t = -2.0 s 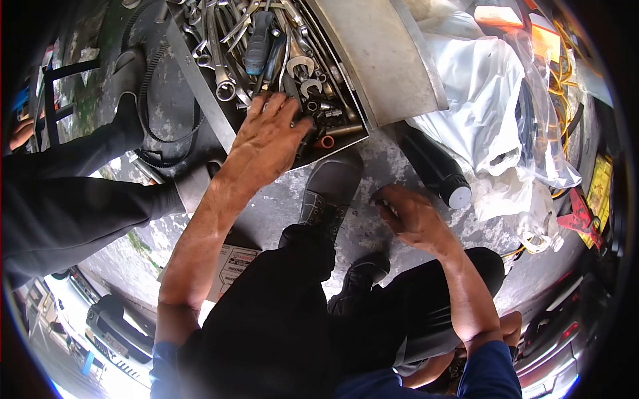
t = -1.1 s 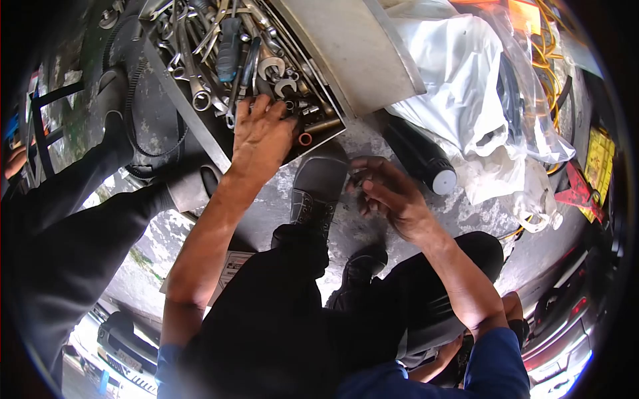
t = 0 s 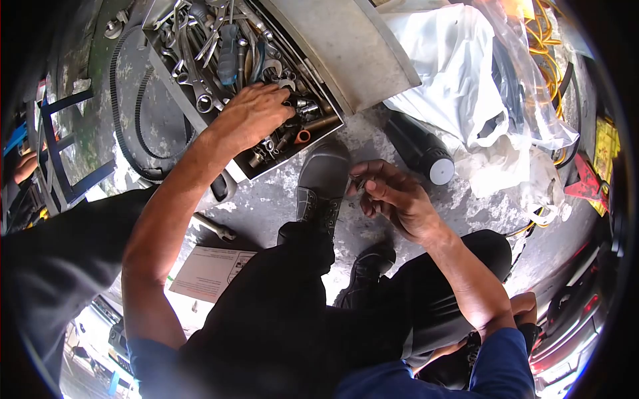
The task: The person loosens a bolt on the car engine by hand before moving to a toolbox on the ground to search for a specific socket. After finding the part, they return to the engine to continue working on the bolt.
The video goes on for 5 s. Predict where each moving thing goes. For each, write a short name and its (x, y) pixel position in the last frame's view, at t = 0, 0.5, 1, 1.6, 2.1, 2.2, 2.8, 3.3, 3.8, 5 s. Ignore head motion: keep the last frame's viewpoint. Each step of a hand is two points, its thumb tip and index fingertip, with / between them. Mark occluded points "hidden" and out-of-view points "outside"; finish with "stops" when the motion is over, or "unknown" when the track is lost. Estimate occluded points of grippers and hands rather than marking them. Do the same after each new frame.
small dark bolt: (360, 184) (360, 185) (361, 180) (357, 166) (354, 168) (354, 168) (347, 176) (336, 181) (334, 178) (329, 173)
short steel socket: hidden hidden (297, 115) (346, 169) (344, 167) (344, 167) (336, 176) (325, 184) (322, 182) (318, 174)
left hand: (275, 118)/(288, 109) (276, 121)/(276, 118) (297, 123)/(294, 108) (337, 180)/(342, 158) (346, 178)/(343, 145) (345, 179)/(341, 144) (336, 187)/(332, 169) (325, 189)/(317, 181) (326, 189)/(323, 180) (323, 182)/(320, 162)
right hand: (372, 181)/(355, 173) (372, 182)/(357, 175) (370, 180)/(353, 169) (368, 161)/(353, 159) (365, 165)/(359, 169) (366, 164)/(358, 168) (354, 172)/(348, 165) (336, 189)/(336, 174) (341, 178)/(340, 167) (334, 175)/(331, 167)

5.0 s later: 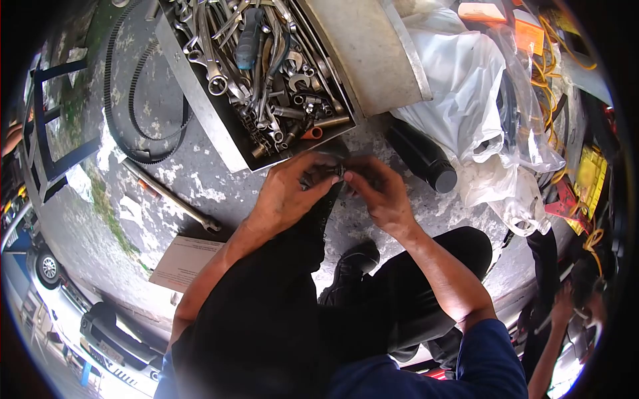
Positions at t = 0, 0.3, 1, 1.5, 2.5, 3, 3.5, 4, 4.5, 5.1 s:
long silver deep socket: (332, 121) (332, 121) (332, 121) (332, 121) (327, 128) (287, 111) (287, 111) hidden hidden hidden
left hand: (334, 181)/(332, 160) (334, 181)/(331, 166) (331, 182)/(322, 184) (328, 189)/(322, 181) (318, 136)/(312, 123) (294, 137)/(285, 127) (295, 136)/(289, 128) (293, 125)/(288, 108) (237, 317)/(232, 300) outside
right hand: (346, 175)/(342, 166) (346, 175)/(342, 169) (340, 187)/(338, 171) (338, 189)/(335, 172) (340, 190)/(340, 181) (339, 192)/(338, 182) (338, 195)/(339, 184) (338, 193)/(337, 184) (374, 317)/(364, 306) unknown

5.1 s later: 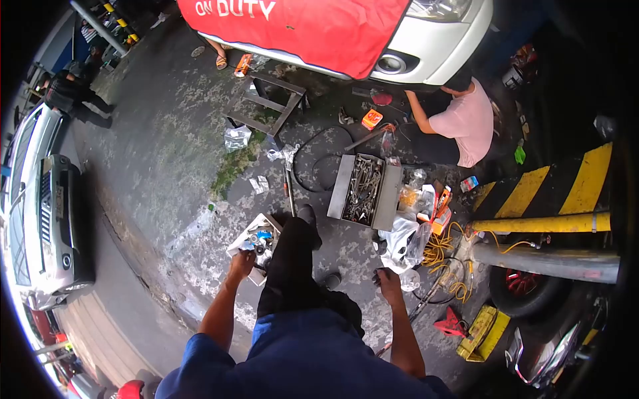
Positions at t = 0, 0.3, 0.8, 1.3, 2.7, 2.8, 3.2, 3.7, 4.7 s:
small dark bolt: hidden (298, 203) (203, 58) outside outside outside outside hidden hidden
left hand: (254, 256)/(253, 256) (275, 205)/(276, 201) (196, 65)/(199, 57) outside outside outside outside outside outside
right hand: (379, 272)/(375, 274) (298, 197)/(300, 199) (201, 58)/(203, 59) outside outside stops

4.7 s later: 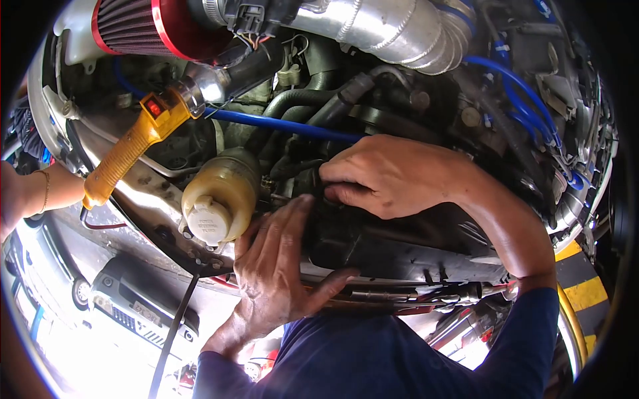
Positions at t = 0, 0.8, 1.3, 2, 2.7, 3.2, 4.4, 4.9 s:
left hand: (352, 272)/(306, 205) (352, 270)/(308, 206) (349, 272)/(301, 210) (349, 272)/(302, 213) (355, 269)/(305, 213) (397, 347)/(389, 347) (415, 338)/(414, 335) (406, 297)/(401, 293)
right hand: (336, 201)/(345, 187) (328, 201)/(341, 189) (331, 197)/(346, 183) (344, 197)/(334, 177) (336, 207)/(343, 184) (450, 387)/(455, 345) (378, 312)/(373, 308) (336, 324)/(331, 321)

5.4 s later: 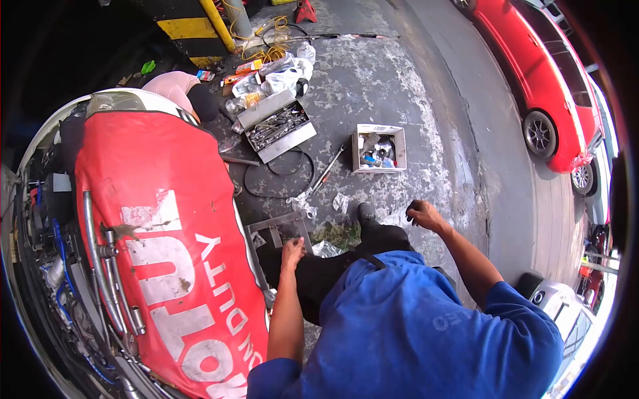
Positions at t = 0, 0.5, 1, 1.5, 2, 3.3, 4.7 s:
left hand: (302, 236)/(303, 239) (315, 179)/(311, 181) (331, 176)/(329, 183) (307, 27)/(307, 32) (287, 90)/(292, 94) (301, 111)/(302, 115) (303, 121)/(304, 126)
right hand: (408, 211)/(408, 215) (434, 198)/(432, 202) (393, 91)/(392, 94) (308, 31)/(309, 33) (286, 66)/(288, 68) (293, 110)/(292, 113) (293, 108)/(290, 111)

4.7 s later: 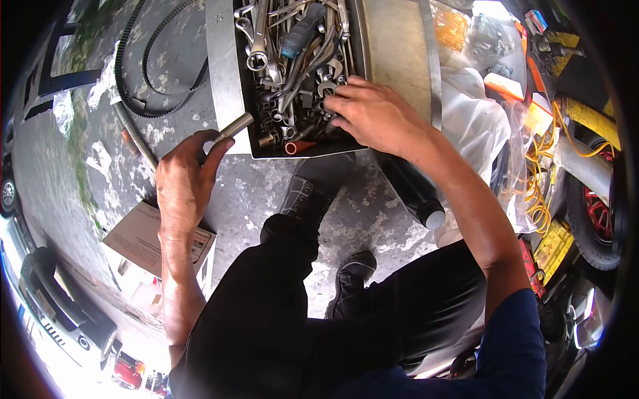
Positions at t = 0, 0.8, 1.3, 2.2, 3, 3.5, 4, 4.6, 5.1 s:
long silver deep socket: (234, 128) (245, 138) (242, 141) (248, 145) (241, 147) (238, 132) (242, 137) stops
left hand: (227, 143)/(211, 137) (238, 151)/(224, 144) (235, 153)/(220, 147) (238, 157)/(224, 147) (231, 159)/(217, 150) (225, 142)/(223, 150) (228, 147)/(226, 153) stops
right hand: (337, 120)/(329, 103) (345, 107)/(334, 91) (353, 117)/(346, 107) (324, 129)/(315, 129) (321, 132)/(308, 133) (321, 133)/(313, 133) (326, 127)/(322, 123) (328, 128)/(324, 128) (319, 125)/(317, 119)

